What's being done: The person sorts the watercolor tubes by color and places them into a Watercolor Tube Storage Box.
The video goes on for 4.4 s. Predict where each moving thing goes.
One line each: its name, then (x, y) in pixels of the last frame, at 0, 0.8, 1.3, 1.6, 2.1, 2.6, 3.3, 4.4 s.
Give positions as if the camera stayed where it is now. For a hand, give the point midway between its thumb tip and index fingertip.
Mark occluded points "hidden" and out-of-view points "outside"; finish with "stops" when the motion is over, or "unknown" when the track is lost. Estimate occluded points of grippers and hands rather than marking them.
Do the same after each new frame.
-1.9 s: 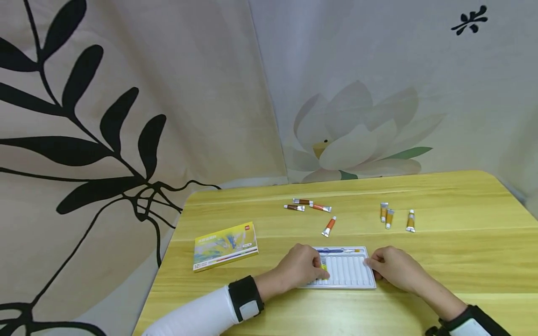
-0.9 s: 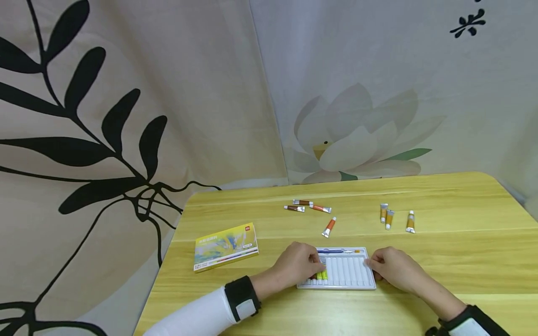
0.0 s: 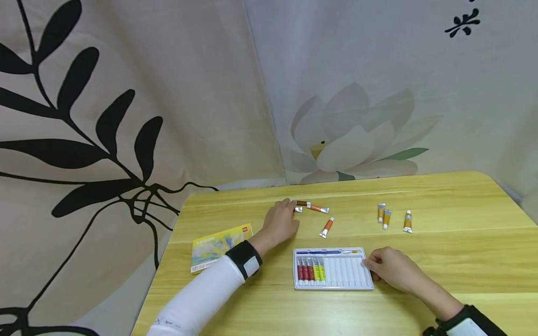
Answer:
dark brown paint tube: (297, 209) (295, 228) (298, 224) (300, 227) (319, 257) (324, 266) (327, 273) (328, 272)
left hand: (293, 213) (288, 234) (291, 232) (297, 234) (318, 263) (321, 269) (321, 272) (325, 277)

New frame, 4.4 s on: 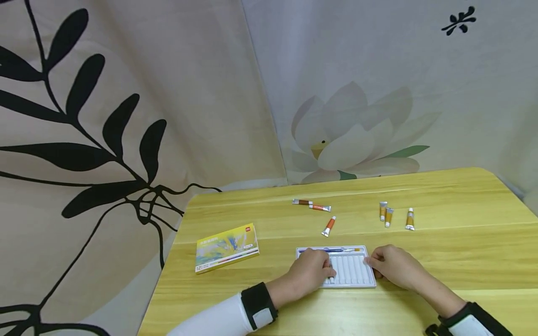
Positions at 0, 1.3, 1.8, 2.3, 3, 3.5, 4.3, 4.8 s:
reddish brown paint tube: (303, 202) (303, 202) (305, 202) (305, 203) (303, 218) (326, 245) hidden hidden
left hand: (327, 274) (314, 230) (303, 198) (301, 209) (298, 222) (323, 246) (333, 275) (330, 276)

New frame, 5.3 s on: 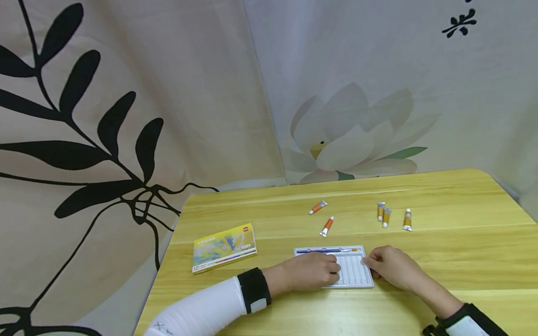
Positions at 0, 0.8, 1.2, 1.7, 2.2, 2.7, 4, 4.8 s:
left hand: (330, 279) (321, 270) (333, 277) (333, 277) (332, 278) (295, 264) (289, 272) (290, 272)
right hand: (364, 266) (364, 265) (364, 265) (364, 265) (364, 265) (364, 265) (364, 265) (407, 218)

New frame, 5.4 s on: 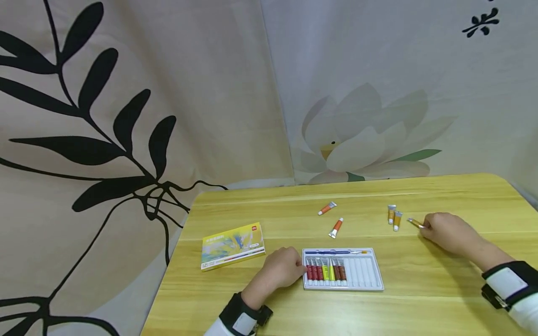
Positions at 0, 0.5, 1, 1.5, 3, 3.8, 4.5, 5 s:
ochre paint tube: (417, 224) (399, 232) (365, 254) (350, 266) (347, 268) hidden hidden (348, 270)
right hand: (419, 230) (398, 241) (367, 265) (347, 274) (348, 279) (331, 268) (333, 265) (376, 229)

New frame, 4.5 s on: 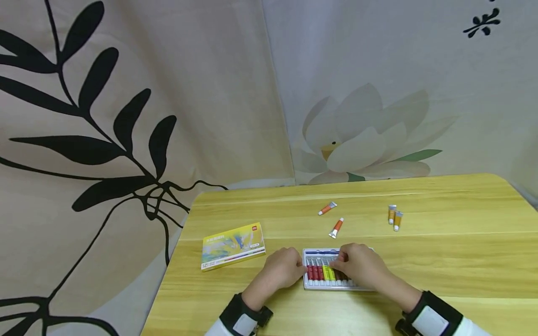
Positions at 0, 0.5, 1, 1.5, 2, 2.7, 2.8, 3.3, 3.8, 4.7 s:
golden yellow paint tube: (398, 221) (398, 219) (398, 218) (399, 215) (396, 214) (381, 234) (375, 240) (357, 266) (354, 268) (354, 270)
right hand: (334, 265) (376, 229) (394, 226) (396, 225) (396, 222) (378, 242) (371, 250) (353, 274) (349, 278) (352, 279)

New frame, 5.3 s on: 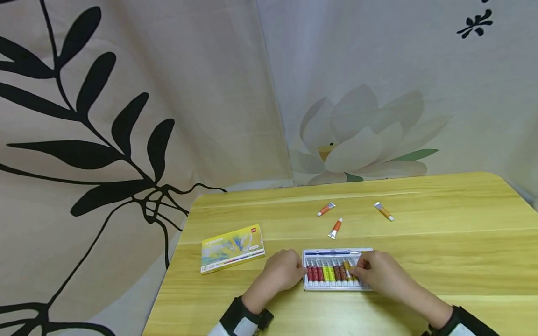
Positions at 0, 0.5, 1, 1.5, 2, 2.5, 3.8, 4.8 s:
amber paint tube: (384, 211) (384, 211) (380, 208) (382, 210) (377, 219) (366, 247) (359, 270) (359, 272)
right hand: (351, 274) (367, 229) (377, 212) (384, 217) (374, 225) (362, 250) (359, 278) (357, 279)

